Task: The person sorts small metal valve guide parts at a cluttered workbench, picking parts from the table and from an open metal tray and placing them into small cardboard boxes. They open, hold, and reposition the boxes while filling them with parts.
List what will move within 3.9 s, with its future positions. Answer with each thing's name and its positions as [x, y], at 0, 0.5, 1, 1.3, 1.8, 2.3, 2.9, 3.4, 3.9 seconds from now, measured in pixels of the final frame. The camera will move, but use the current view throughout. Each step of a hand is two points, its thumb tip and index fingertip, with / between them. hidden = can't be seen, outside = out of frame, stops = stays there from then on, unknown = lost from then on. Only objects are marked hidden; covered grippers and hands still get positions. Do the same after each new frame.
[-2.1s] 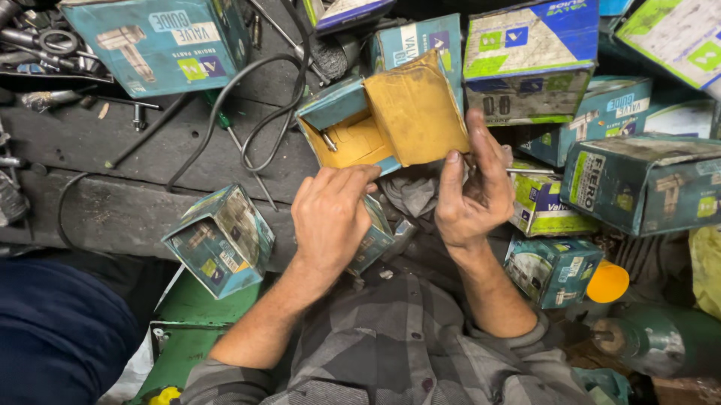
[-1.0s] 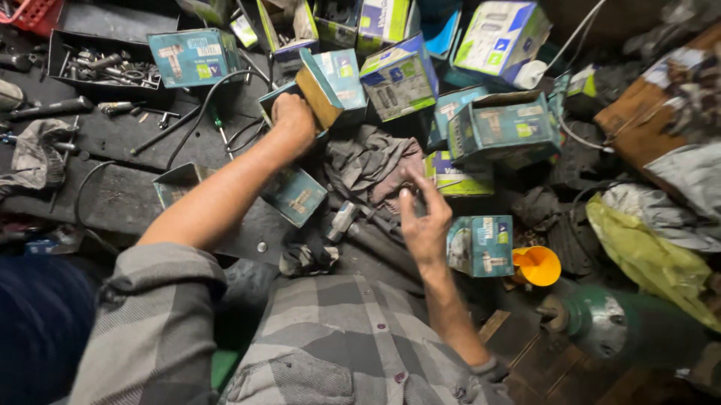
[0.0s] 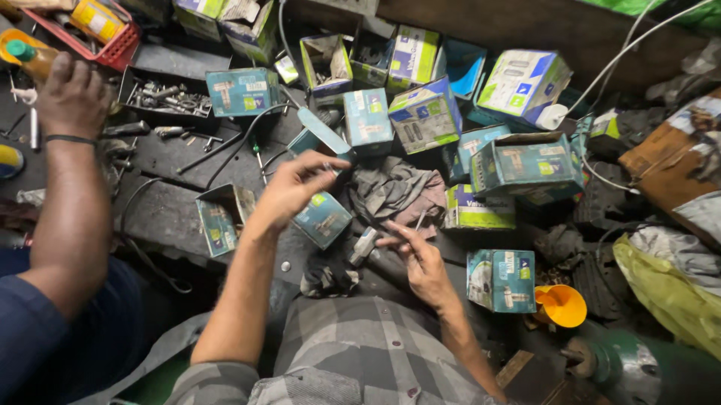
small metal valve guide: hidden [371, 215] [378, 229] [385, 232] [381, 233] [381, 232] [378, 235] [376, 237] hidden
thin metal valve stem: [419, 223] [393, 238] [398, 245] [399, 246] hidden hidden [402, 249] stops
left hand: [335, 180]/[341, 166] [368, 218]/[378, 210] [381, 236]/[387, 226] [385, 239]/[392, 230] [390, 239]/[386, 246] [389, 244]/[389, 247] [316, 194]/[327, 197] [371, 243]/[380, 232] [369, 244]/[386, 230]
right hand: [404, 254]/[389, 225] [427, 268]/[410, 272] [416, 264]/[419, 275] [415, 260]/[406, 266] [418, 253]/[419, 264] [407, 258]/[419, 265] [424, 263]/[422, 273] [425, 257]/[418, 275] [423, 257]/[420, 275]

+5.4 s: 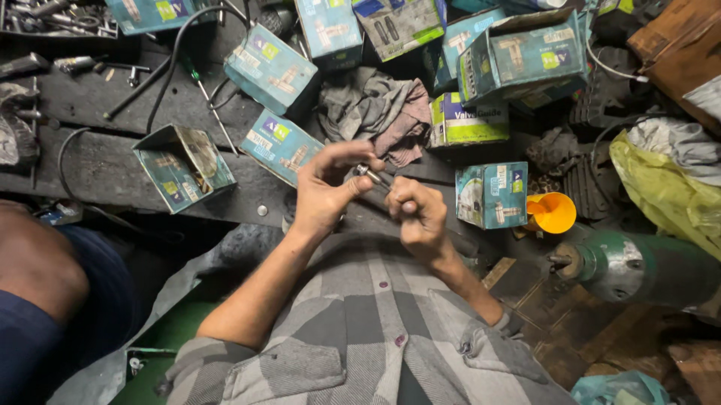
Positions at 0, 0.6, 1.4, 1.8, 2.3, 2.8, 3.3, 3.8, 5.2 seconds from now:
teal valve guide box with lid: [272, 70] [272, 70] [272, 70] [272, 70] [272, 70] [280, 55] [278, 52] [270, 57] [271, 67]
small metal valve guide: [367, 173] [366, 164] [375, 171] [338, 141] hidden hidden hidden hidden hidden
thin metal valve stem: [384, 185] hidden hidden [370, 174] hidden hidden hidden [311, 61] outside
left hand: [373, 181]/[367, 146] [378, 170]/[374, 142] [384, 178]/[386, 156] [353, 148]/[335, 117] [206, 108]/[194, 99] [250, 99]/[239, 79] [232, 54]/[222, 36] [250, 72]/[243, 46] [285, 118]/[267, 104]
right hand: [406, 199]/[398, 205] [394, 189]/[401, 201] [389, 189]/[397, 194] [394, 208]/[384, 207] [333, 135]/[330, 92] [328, 61]/[331, 36] [329, 70]/[332, 34] [300, 113]/[292, 75] [286, 18]/outside

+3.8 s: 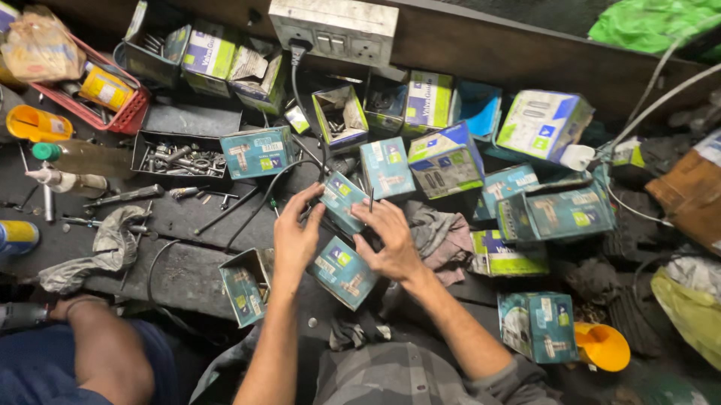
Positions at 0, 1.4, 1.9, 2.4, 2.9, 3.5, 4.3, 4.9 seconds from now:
teal valve guide box with lid: [344, 202] [347, 219] [349, 221] [349, 222] [346, 216] [346, 212] [338, 212] [272, 226]
thin metal valve stem: [371, 200] [358, 133] [359, 141] [364, 145] hidden hidden hidden hidden
open green and white cardboard box: [340, 117] [330, 111] [333, 118] [335, 121] [329, 105] [378, 85] [439, 197] [477, 309]
left hand: [321, 204]/[318, 186] [343, 240]/[328, 227] [344, 242]/[330, 229] [347, 244]/[334, 229] [341, 233]/[330, 218] [341, 226]/[327, 210] [318, 219]/[302, 193] [240, 216]/[229, 203]
right hand: [357, 238]/[356, 211] [352, 164]/[346, 146] [355, 171]/[352, 159] [360, 174]/[354, 161] [368, 158]/[351, 145] [434, 143]/[424, 131] [490, 249]/[484, 229] [495, 332]/[498, 324]

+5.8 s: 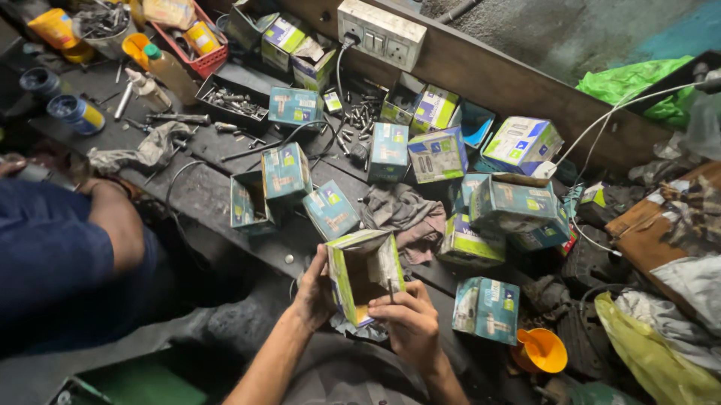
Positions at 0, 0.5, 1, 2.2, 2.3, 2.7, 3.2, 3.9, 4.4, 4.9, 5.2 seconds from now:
thin metal valve stem: [391, 291] [343, 239] [351, 249] [353, 223] [353, 221] [381, 187] [405, 157] [391, 167] [380, 174] [387, 156] hidden
open green and white cardboard box: [366, 276] [314, 224] [319, 225] [291, 242] [288, 246] [235, 239] [229, 243] [244, 234] [267, 224] [254, 226] [253, 226]
closed teal valve guide box: [389, 151] [389, 151] [389, 151] [389, 151] [389, 151] [389, 151] [385, 148] [372, 181] [359, 164] [346, 155] [346, 155]
blue, white and green valve guide box: [437, 155] [437, 155] [437, 155] [437, 155] [437, 155] [437, 155] [437, 155] [423, 163] stops
left hand: [321, 248]/[359, 248] [276, 208]/[319, 209] [279, 199]/[323, 198] [252, 226]/[303, 225] [244, 222]/[293, 218] [208, 209]/[250, 189] [225, 209]/[258, 192] [215, 203]/[259, 191] [227, 191]/[279, 179] [209, 203]/[259, 188] [208, 203]/[256, 188]
right hand: [380, 312]/[375, 310] [320, 277]/[324, 254] [326, 282]/[331, 263] [325, 274]/[314, 265] [352, 243]/[334, 241] [385, 208]/[384, 199] [396, 162]/[404, 154] [369, 217]/[397, 197] [361, 207]/[379, 191] [386, 162]/[391, 159] [407, 162]/[409, 161]

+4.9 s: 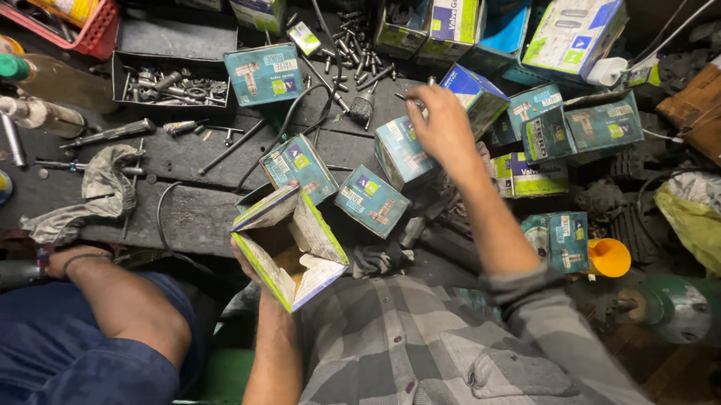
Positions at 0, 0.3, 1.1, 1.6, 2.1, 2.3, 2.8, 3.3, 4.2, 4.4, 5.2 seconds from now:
open green and white cardboard box: [290, 246] [289, 248] [291, 244] [285, 249] [284, 255] [289, 253] [295, 256] [301, 252] [356, 234] [355, 235] [303, 258]
handful of metal valve guides: [358, 51] [358, 51] [358, 51] [358, 51] [349, 30] [353, 28] [344, 29] [342, 25] [346, 253] [341, 266] hidden
left hand: [227, 244]/[270, 197] [226, 246]/[268, 199] [225, 236]/[269, 187] [220, 245]/[262, 201] [228, 252]/[265, 213] [233, 246]/[270, 209] [235, 251]/[269, 216] [241, 247]/[272, 209] [308, 219]/[339, 178] [302, 225]/[334, 186] [245, 264]/[274, 205]
right hand: [407, 107]/[410, 100] [410, 84]/[410, 80] [351, 147]/[362, 138] [361, 70]/[335, 33] [340, 67]/[323, 30] [343, 66]/[322, 30] [339, 66]/[325, 22] [334, 47]/[326, 23] [385, 251]/[351, 243] [387, 274]/[352, 270] [350, 87]/[327, 52]

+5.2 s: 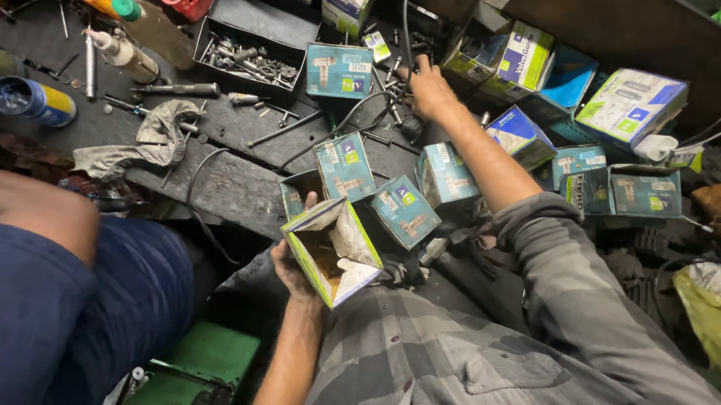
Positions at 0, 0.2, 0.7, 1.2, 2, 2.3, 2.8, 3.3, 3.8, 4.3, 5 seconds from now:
open green and white cardboard box: [331, 251] [340, 243] [339, 241] [329, 244] [354, 231] [360, 232] [334, 240] [329, 236] [328, 232] [328, 228] [328, 225]
handful of metal valve guides: hidden hidden hidden hidden hidden hidden [331, 257] [328, 251] [326, 248] stops
left hand: [280, 242]/[315, 194] [291, 233]/[326, 187] [289, 230]/[326, 184] [275, 237]/[311, 190] [311, 209]/[344, 193] [316, 209]/[347, 194] [285, 217]/[327, 183] [279, 217]/[318, 183] [279, 213]/[318, 180] [280, 208]/[319, 178] [282, 206]/[319, 178]
right hand: [405, 104]/[394, 67] [411, 104]/[397, 68] [407, 97]/[395, 64] [403, 84]/[402, 56] [407, 225]/[391, 206] [397, 250]/[373, 234] [415, 94]/[399, 57] [403, 103]/[382, 67] [405, 90]/[395, 66] [413, 89]/[403, 69] [417, 85]/[416, 73]

